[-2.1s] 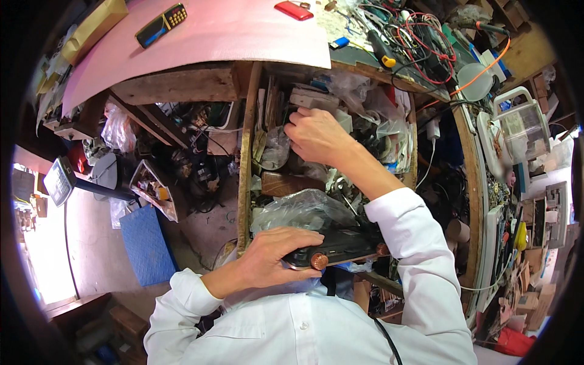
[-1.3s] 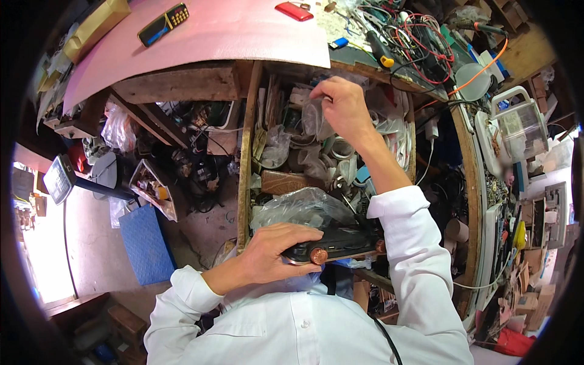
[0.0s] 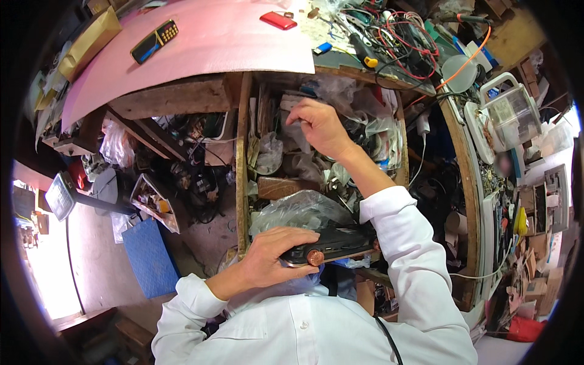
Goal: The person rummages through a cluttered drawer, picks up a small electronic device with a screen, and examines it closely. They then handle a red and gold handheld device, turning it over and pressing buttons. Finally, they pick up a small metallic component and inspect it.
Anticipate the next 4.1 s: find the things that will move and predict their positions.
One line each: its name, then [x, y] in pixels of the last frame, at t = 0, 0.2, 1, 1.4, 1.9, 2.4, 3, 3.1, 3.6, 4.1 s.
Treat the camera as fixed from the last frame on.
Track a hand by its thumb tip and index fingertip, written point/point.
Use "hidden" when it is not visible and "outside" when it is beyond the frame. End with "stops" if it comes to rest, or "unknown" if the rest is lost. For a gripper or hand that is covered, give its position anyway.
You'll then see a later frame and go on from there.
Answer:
red portable video player with screen: [329, 247] [331, 245] [330, 239] [329, 227] [306, 204] [293, 181] [279, 164] [278, 163] [298, 192] [295, 198]
small clear plastic bag: [296, 136] [298, 145] [309, 130] stops
left hand: [312, 271]/[315, 238] [310, 270]/[315, 236] [307, 262]/[311, 228] [310, 248]/[307, 219] [273, 196]/[271, 184] [239, 165]/[247, 166] [211, 158]/[228, 151] [205, 158]/[223, 149] [241, 211]/[242, 177] [249, 217]/[249, 183]
right hand: [305, 124]/[291, 121] [304, 133]/[294, 131] [357, 187]/[351, 176] [351, 205]/[345, 198] [352, 181]/[341, 175] [358, 143]/[339, 139] [358, 152]/[345, 135] [356, 156]/[345, 131] [363, 210]/[356, 169] [330, 214]/[325, 198]

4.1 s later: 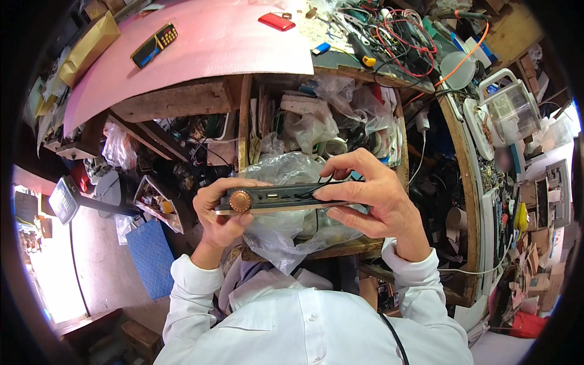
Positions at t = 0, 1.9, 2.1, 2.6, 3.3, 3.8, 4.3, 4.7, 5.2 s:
red portable video player with screen: [297, 197] [306, 190] [311, 190] [310, 190] [308, 192] [308, 194] [303, 189] [303, 186] [312, 195]
blue USB drive: [321, 48] [310, 94] [317, 160] [315, 168] hidden hidden hidden [304, 185] [318, 191]
left hand: [252, 216]/[251, 183] [280, 206]/[274, 184] [286, 207]/[281, 184] [285, 208]/[281, 185] [286, 210]/[282, 187] [284, 209]/[280, 187] [287, 205]/[281, 185] [286, 204]/[282, 185] [299, 210]/[297, 189]
right hand: [331, 212]/[326, 196] [314, 98]/[311, 85] [325, 160]/[318, 152] [321, 174]/[314, 162] [312, 194]/[311, 187] [308, 196]/[309, 188] [305, 192]/[312, 185] [304, 193]/[307, 180] [318, 197]/[324, 189]

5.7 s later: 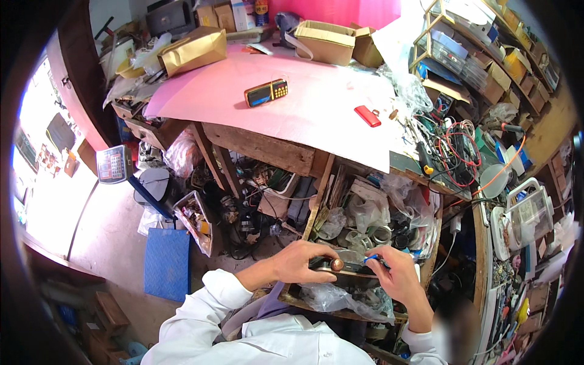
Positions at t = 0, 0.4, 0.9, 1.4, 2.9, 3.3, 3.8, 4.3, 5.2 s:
small red, black and gold radio: [266, 92] [266, 92] [290, 101] [320, 177] [319, 212] [320, 219] [322, 211] [316, 208] [343, 204]
blue USB drive: [372, 259] [366, 241] [365, 244] [374, 216] [350, 214] [343, 216] [347, 198] [333, 182] [356, 181]
left hand: [330, 279]/[337, 260] [256, 96]/[236, 84] [276, 114]/[269, 95] [300, 191]/[300, 166] [307, 229]/[303, 198] [304, 231]/[298, 201] [302, 211]/[298, 185] [292, 196]/[296, 186] [337, 216]/[326, 187]
right hand: [368, 262]/[374, 256] [363, 244]/[367, 243] [364, 247]/[365, 241] [372, 220]/[380, 210] [351, 218]/[355, 207] [343, 222]/[342, 209] [360, 217]/[354, 195] [367, 213]/[363, 206] [369, 220]/[373, 197]

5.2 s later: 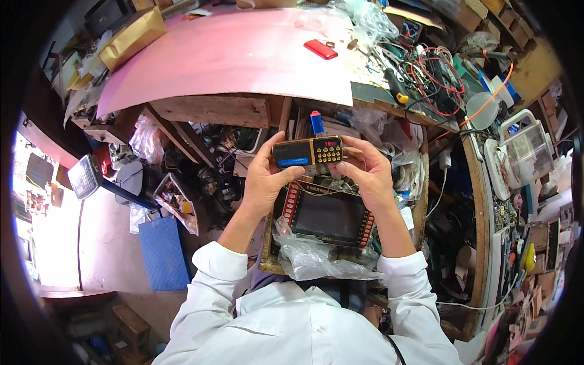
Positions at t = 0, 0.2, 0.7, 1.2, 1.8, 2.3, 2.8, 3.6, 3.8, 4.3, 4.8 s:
small red, black and gold radio: [308, 151] [310, 152] [308, 154] [308, 155] [306, 156] [306, 157] [307, 158] [312, 167] [315, 172] [319, 177] [321, 180]
blue USB drive: [317, 122] [318, 123] [317, 126] [319, 128] [318, 129] [318, 130] [320, 132] [322, 150] [327, 158] [337, 157] [340, 163]
left hand: [302, 167]/[285, 135] [308, 169]/[289, 135] [301, 168]/[287, 141] [302, 170]/[288, 140] [302, 171]/[287, 140] [301, 172]/[284, 141] [303, 172]/[285, 142] [308, 183]/[292, 151] [309, 185]/[297, 151] [309, 190]/[302, 151] [311, 192]/[305, 154]
right hand: [340, 165]/[341, 137] [340, 164]/[342, 139] [338, 168]/[341, 145] [340, 169]/[343, 147] [340, 171]/[342, 149] [340, 171]/[340, 151] [341, 171]/[342, 151] [346, 173]/[347, 154] [348, 183]/[347, 167] [349, 188]/[345, 171] [348, 207]/[346, 176]

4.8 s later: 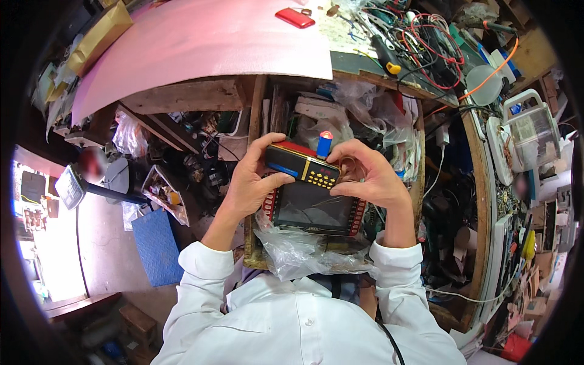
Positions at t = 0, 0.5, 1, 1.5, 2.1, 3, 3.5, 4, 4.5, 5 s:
small red, black and gold radio: [303, 165] [305, 166] [301, 161] [301, 162] [301, 163] [299, 162] [296, 166] [296, 164] [284, 154] [292, 139]
blue USB drive: [324, 144] [327, 149] [321, 138] [321, 136] [322, 137] [329, 148] [324, 157] [324, 156] [309, 129] [317, 117]
right hand: [335, 194]/[331, 159] [331, 192]/[331, 162] [334, 188]/[335, 157] [330, 191]/[333, 154] [329, 191]/[330, 155] [330, 145]/[329, 144] [325, 150]/[329, 152] [323, 152]/[325, 150] [319, 157]/[313, 142] [335, 143]/[334, 140]

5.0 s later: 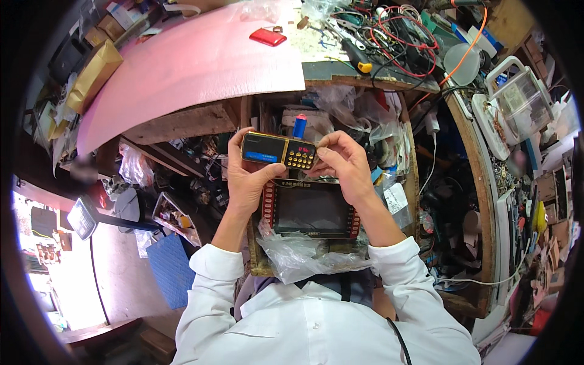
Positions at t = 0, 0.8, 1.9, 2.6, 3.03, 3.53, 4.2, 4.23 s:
small red, black and gold radio: [279, 151] [286, 152] [287, 154] [291, 155] [293, 156] [287, 158] [281, 159] [281, 160]
blue USB drive: [299, 127] [303, 125] [302, 126] [305, 128] [306, 130] [302, 132] [293, 154] [294, 155]
left hand: [284, 166]/[254, 130] [263, 152]/[266, 134] [245, 145]/[276, 146] [248, 147]/[277, 147] [251, 147]/[276, 148] [247, 149]/[270, 144] [256, 158]/[268, 146] [257, 158]/[268, 146]
right hand: [320, 149]/[319, 146] [326, 150]/[320, 138] [325, 150]/[320, 138] [313, 161]/[313, 138] stops

